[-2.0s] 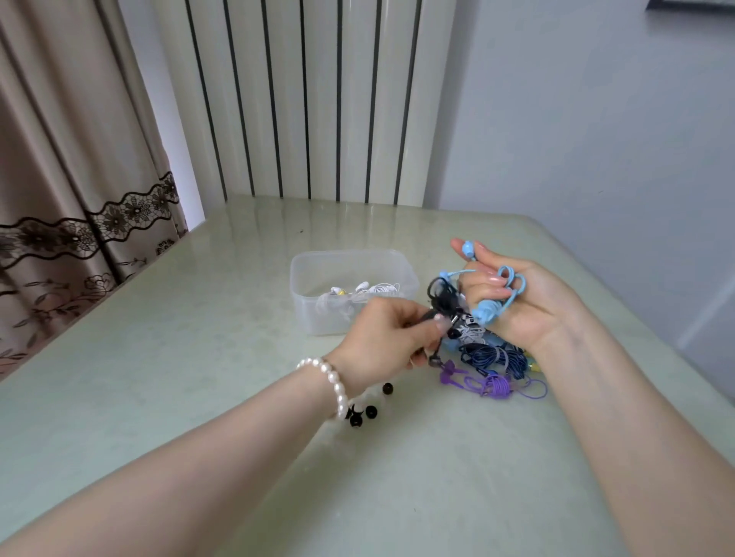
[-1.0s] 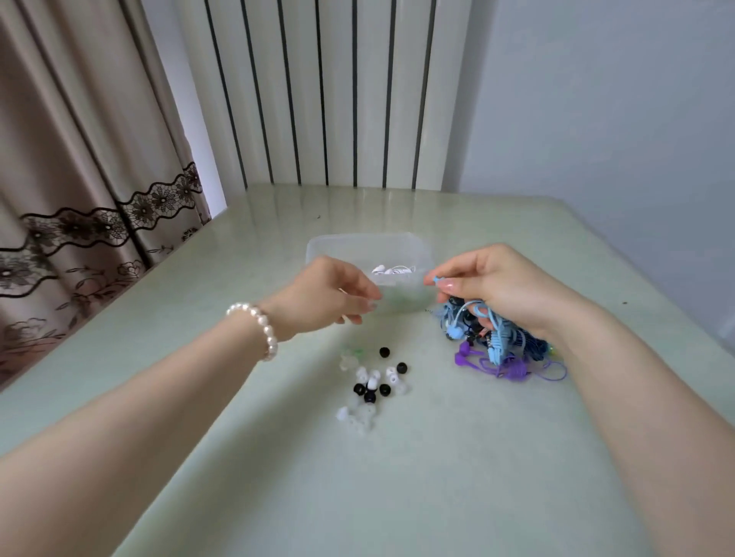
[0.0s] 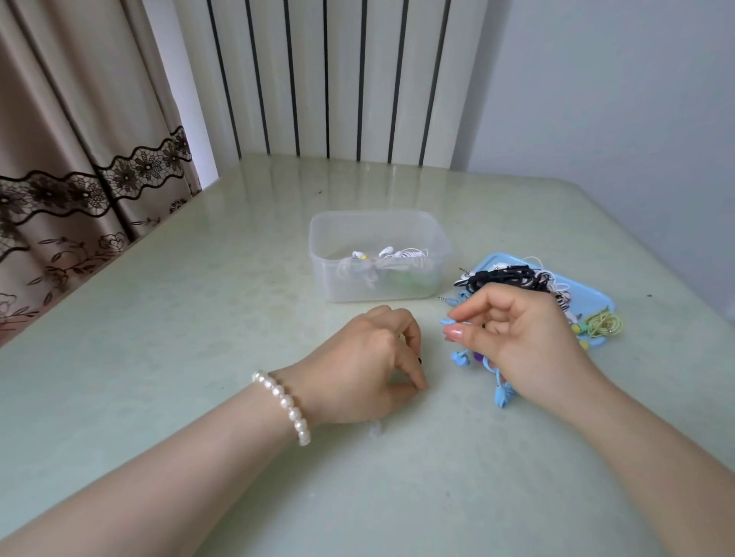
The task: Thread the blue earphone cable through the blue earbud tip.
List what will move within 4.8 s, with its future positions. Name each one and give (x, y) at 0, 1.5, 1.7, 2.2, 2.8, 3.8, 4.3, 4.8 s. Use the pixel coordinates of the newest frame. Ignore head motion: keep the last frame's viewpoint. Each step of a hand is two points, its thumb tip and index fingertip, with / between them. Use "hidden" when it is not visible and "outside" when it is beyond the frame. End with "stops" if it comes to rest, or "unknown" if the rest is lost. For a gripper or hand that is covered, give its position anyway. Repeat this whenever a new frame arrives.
light blue earphones: (500, 385) (473, 390) (473, 391) (474, 390) (477, 382) (459, 384) (454, 388) (476, 378)
translucent white ear tip: hidden (412, 337) (413, 339) (417, 339) (425, 332) (433, 306) (436, 308) hidden
left hand: (417, 386)/(431, 387) (406, 344)/(414, 334) (407, 346)/(414, 339) (408, 347)/(416, 333) (412, 339)/(422, 320) (424, 359)/(428, 331) (409, 354)/(412, 333) (391, 402)/(406, 394)
right hand: (440, 328)/(453, 323) (422, 341)/(422, 330) (429, 344)/(420, 338) (428, 342)/(424, 340) (433, 328)/(431, 327) (435, 348)/(426, 315) (417, 345)/(411, 327) (447, 330)/(439, 317)

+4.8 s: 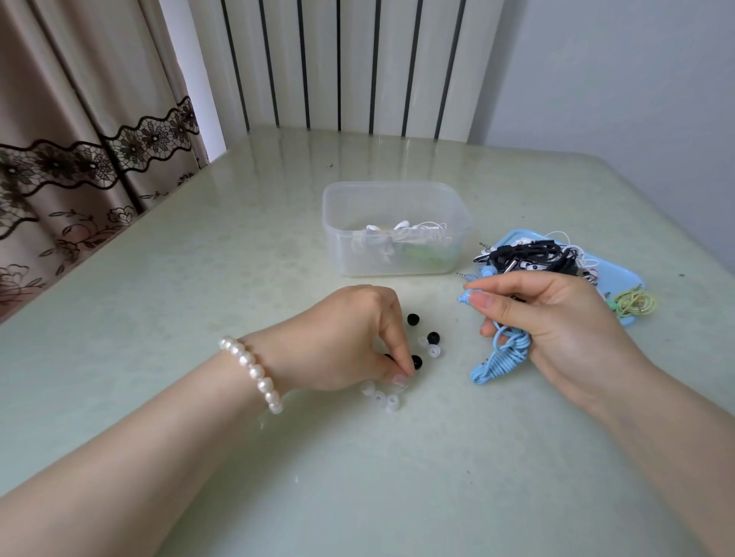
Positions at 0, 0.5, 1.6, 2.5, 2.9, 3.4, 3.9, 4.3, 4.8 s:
light blue earphones: (503, 354) (502, 355) (504, 369) (504, 374) (504, 376) (508, 365) (500, 367) (488, 192) (408, 214)
translucent white ear tip: (399, 382) (397, 390) (442, 306) (446, 309) (450, 310) (462, 292) (446, 297) (446, 140) hidden
left hand: (409, 377)/(425, 369) (410, 395)/(430, 388) (436, 321)/(439, 307) (430, 321)/(444, 307) (429, 324)/(446, 310) (433, 301)/(446, 283) (440, 307)/(442, 298) (376, 244)/(386, 249) (406, 290)/(408, 299)
right hand: (473, 303)/(462, 290) (468, 304)/(458, 292) (462, 302)/(447, 294) (454, 301)/(459, 300) (452, 302)/(456, 303) (462, 287)/(466, 286) (465, 297)/(444, 278) (465, 149)/(449, 120) (396, 190)/(377, 194)

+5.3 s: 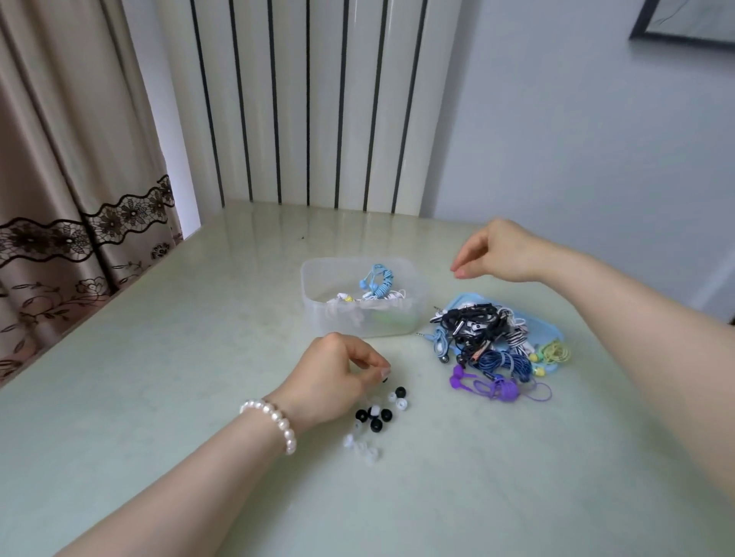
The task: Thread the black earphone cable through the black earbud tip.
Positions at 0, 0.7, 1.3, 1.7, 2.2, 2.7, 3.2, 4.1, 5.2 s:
black earphones: (467, 318) (464, 318) (488, 253) (464, 317) (461, 370) (459, 401) (484, 398) (484, 396) (453, 407)
black ear tip: (385, 379) (385, 379) (385, 379) (385, 379) (385, 379) (385, 379) (385, 379) hidden (420, 368)
left hand: (387, 368)/(392, 373) (385, 359)/(389, 363) (388, 347)/(395, 344) (385, 318)/(423, 328) (415, 373)/(430, 365) (416, 365)/(429, 374) (388, 352)/(395, 358) (402, 367)/(403, 364) (414, 369)/(429, 368)
right hand: (453, 276)/(450, 270) (449, 321)/(446, 311) (485, 261)/(478, 256) (455, 337)/(446, 319) (471, 369)/(420, 348) (424, 375)/(420, 368) (452, 335)/(448, 363) (447, 337)/(440, 360) (437, 346)/(437, 367)

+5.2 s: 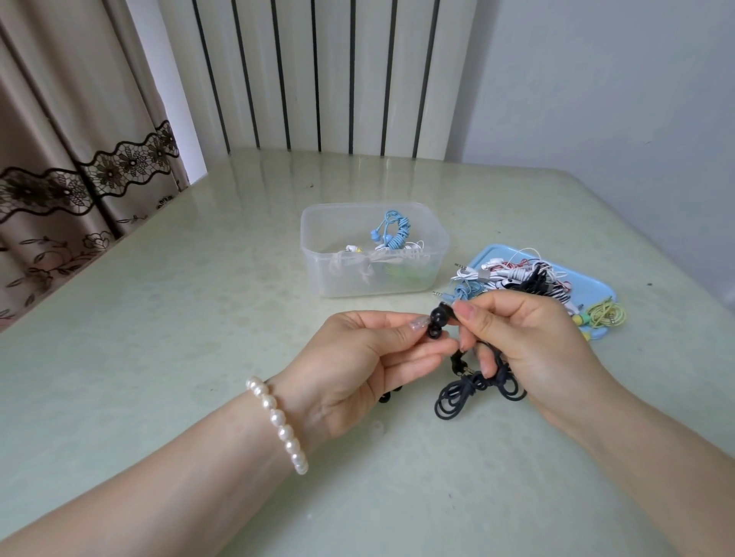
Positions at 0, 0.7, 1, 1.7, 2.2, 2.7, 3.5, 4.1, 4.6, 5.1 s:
black earphones: (474, 385) (473, 383) (472, 384) (464, 384) (471, 383) (481, 392) (488, 394) (488, 409) (487, 402) (472, 401)
black ear tip: (434, 331) (434, 332) (432, 334) (428, 333) (436, 319) (437, 311) hidden hidden (448, 359) (453, 343)
black ear tip: (414, 358) (414, 358) (414, 358) (414, 358) (414, 358) (414, 358) (413, 336) (413, 319) (427, 321) (430, 324)
left hand: (427, 332)/(446, 331) (425, 333)/(440, 330) (430, 329)/(447, 338) (424, 345)/(442, 338) (423, 339)/(437, 322) (443, 330)/(437, 300) (425, 352)/(430, 347) (412, 319)/(417, 317) (421, 334)/(439, 319) (424, 336)/(437, 327)
right hand: (457, 304)/(456, 330) (454, 309)/(450, 331) (448, 312)/(445, 331) (438, 317)/(437, 334) (453, 298)/(452, 340) (453, 310)/(454, 349) (466, 364)/(461, 344) (440, 351)/(445, 348) (474, 296)/(461, 319) (450, 303)/(452, 327)

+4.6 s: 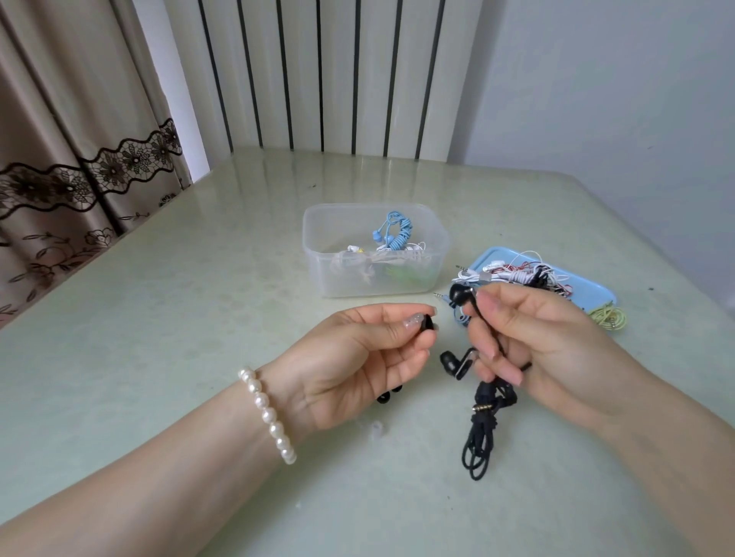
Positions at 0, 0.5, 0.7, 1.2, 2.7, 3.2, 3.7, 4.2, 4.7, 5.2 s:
black earphones: (487, 404) (471, 403) (470, 403) (466, 402) (482, 372) (479, 374) (474, 380) stops
black ear tip: (448, 361) (453, 345) (447, 354) (440, 352) hidden hidden hidden hidden (450, 359) (445, 368)
black ear tip: (427, 323) (430, 325) (432, 325) (431, 322) (435, 327) (432, 327) (432, 324) (435, 321) (437, 318) (448, 314)
left hand: (422, 336)/(440, 321) (424, 337)/(437, 329) (423, 340)/(440, 330) (422, 339)/(442, 324) (429, 355)/(443, 318) (432, 359)/(439, 329) (438, 350)/(432, 330) (436, 348)/(438, 334) (436, 329)/(440, 317) (449, 342)/(445, 313)
right hand: (475, 299)/(462, 321) (451, 305)/(453, 329) (455, 307)/(454, 331) (442, 303)/(450, 327) (457, 324)/(453, 331) (456, 325)/(451, 331) (450, 333)/(447, 345) (447, 332)/(446, 346) (431, 337)/(440, 348) (449, 309)/(452, 351)

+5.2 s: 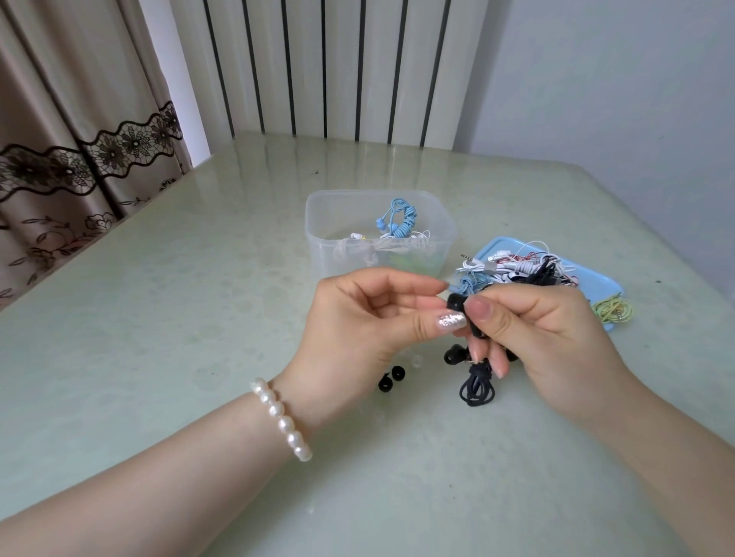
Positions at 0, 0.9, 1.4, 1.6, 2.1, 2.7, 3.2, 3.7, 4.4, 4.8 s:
black earphones: (478, 372) (437, 147) (368, 221) (372, 228) stops
black earphones with rose-gold remote: (541, 274) (541, 274) (541, 274) (541, 274) (541, 274) (552, 239) hidden (485, 322) (506, 367) (490, 371)
black ear tip: (451, 357) (410, 118) hidden hidden hidden hidden hidden hidden hidden hidden
black ear tip: (455, 302) (428, 42) (334, 194) hidden hidden hidden hidden hidden hidden hidden
left hand: (455, 330)/(451, 301) (399, 302)/(405, 304) (391, 300)/(400, 297) (392, 303)/(400, 301) (395, 315)/(405, 311) (396, 314)/(403, 312) (388, 235)/(423, 246) (426, 316)/(445, 312) (407, 321)/(416, 291) (416, 371)/(409, 355)
right hand: (456, 297)/(458, 340) (440, 32)/(425, 68) (338, 193)/(346, 201) (347, 210)/(351, 199) (502, 251)/(496, 244) (533, 248)/(524, 243) (492, 268)/(492, 278) (495, 338)/(480, 329) (453, 342)/(457, 337) (450, 333)/(467, 341)

